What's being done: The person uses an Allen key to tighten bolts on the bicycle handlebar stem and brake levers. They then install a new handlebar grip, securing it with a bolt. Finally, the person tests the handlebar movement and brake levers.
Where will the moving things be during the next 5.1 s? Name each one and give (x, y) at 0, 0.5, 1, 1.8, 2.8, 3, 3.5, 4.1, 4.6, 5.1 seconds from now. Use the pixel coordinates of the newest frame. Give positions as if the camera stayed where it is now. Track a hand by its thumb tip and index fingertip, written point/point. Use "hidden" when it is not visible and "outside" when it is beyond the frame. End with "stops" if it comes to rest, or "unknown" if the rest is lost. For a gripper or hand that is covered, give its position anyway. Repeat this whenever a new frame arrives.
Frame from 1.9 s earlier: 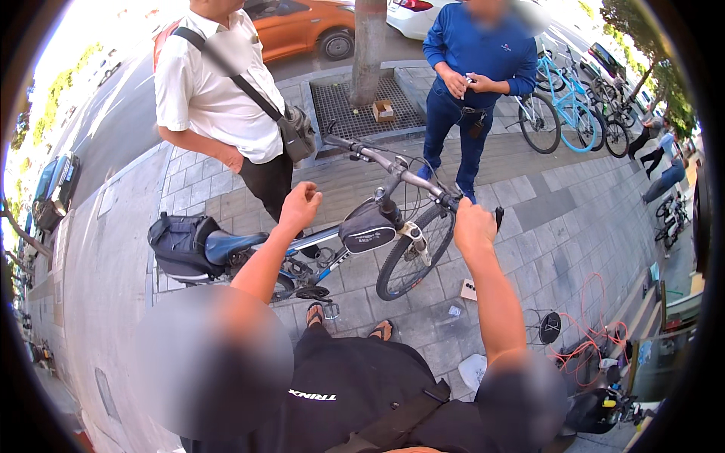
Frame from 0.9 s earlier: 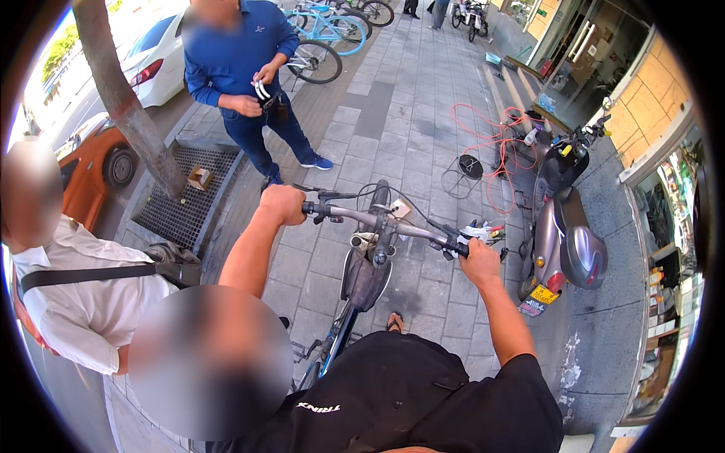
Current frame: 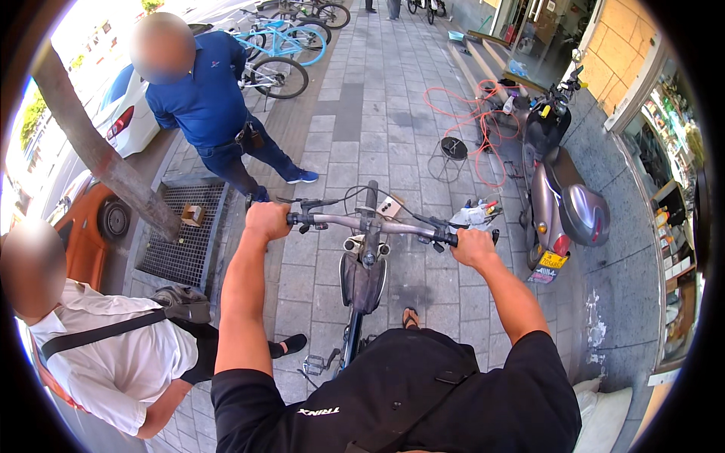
right hand: (456, 246)/(463, 242) (449, 236)/(457, 227) (448, 233)/(457, 224) (450, 234)/(456, 230) (449, 231)/(457, 226) (448, 232)/(457, 226) (450, 232)/(456, 227) (452, 239)/(457, 236) (450, 240)/(456, 235) (448, 237)/(457, 228)

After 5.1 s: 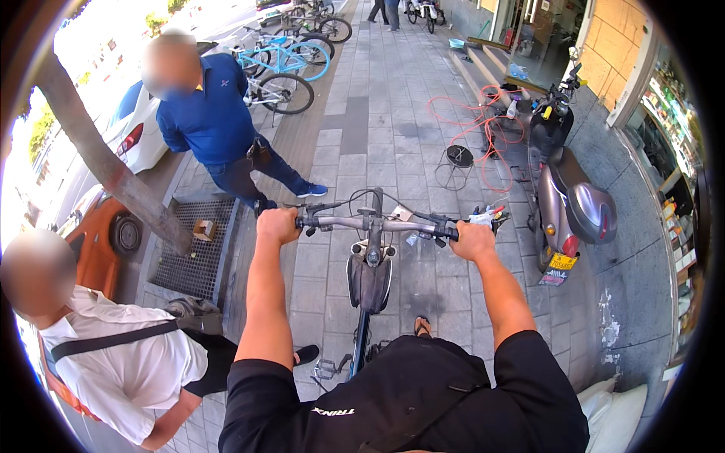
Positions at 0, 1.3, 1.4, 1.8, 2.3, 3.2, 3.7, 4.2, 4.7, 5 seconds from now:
blue and grey mountain bike: (370, 277) (371, 277) (372, 277) (370, 278) (370, 277) (370, 274) (378, 273) (378, 274) (375, 265) (376, 257)
left hand: (297, 227)/(292, 222) (298, 226)/(292, 221) (299, 226)/(293, 221) (300, 222)/(295, 211) (259, 196)/(257, 207) (261, 194)/(253, 204) (269, 190)/(257, 197) (282, 183)/(264, 176) (463, 248)/(465, 236) (465, 243)/(464, 238)
right hand: (454, 243)/(463, 233) (457, 236)/(462, 231) (459, 236)/(465, 230) (456, 237)/(463, 228) (487, 209)/(491, 218) (487, 214)/(489, 221) (488, 214)/(488, 223) (489, 216)/(490, 226) (487, 221)/(486, 229) (485, 221)/(485, 229)

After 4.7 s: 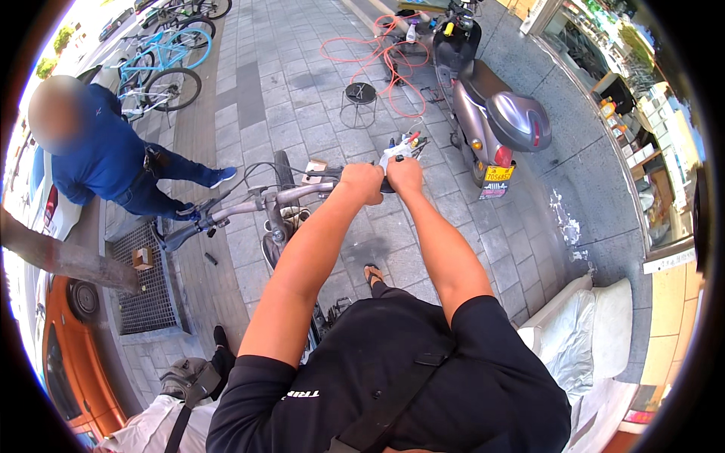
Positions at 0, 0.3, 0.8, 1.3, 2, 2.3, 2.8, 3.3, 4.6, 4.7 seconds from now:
left hand: (371, 196)/(371, 181) (374, 189)/(371, 183) (374, 190)/(372, 184) (325, 181)/(326, 164) (198, 233)/(192, 228) stops
right hand: (392, 157)/(394, 165) (390, 158)/(393, 166) (394, 159)/(396, 166) (367, 187)/(370, 165) (363, 182)/(367, 171) (362, 182)/(370, 174) (361, 183)/(368, 175) (362, 184)/(367, 177) stops

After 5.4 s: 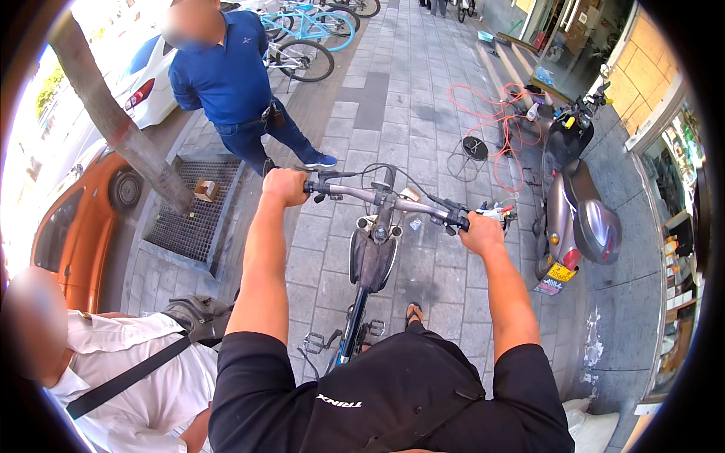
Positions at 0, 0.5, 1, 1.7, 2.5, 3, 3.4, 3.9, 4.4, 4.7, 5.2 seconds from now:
right hand: (465, 232)/(473, 224) (463, 232)/(468, 226) (467, 231)/(471, 227) (464, 232)/(472, 224) (466, 232)/(472, 228) (464, 233)/(470, 229) (465, 234)/(470, 230) (465, 235)/(471, 231) (465, 235)/(472, 231) (465, 233)/(471, 229) (460, 196)/(465, 192)

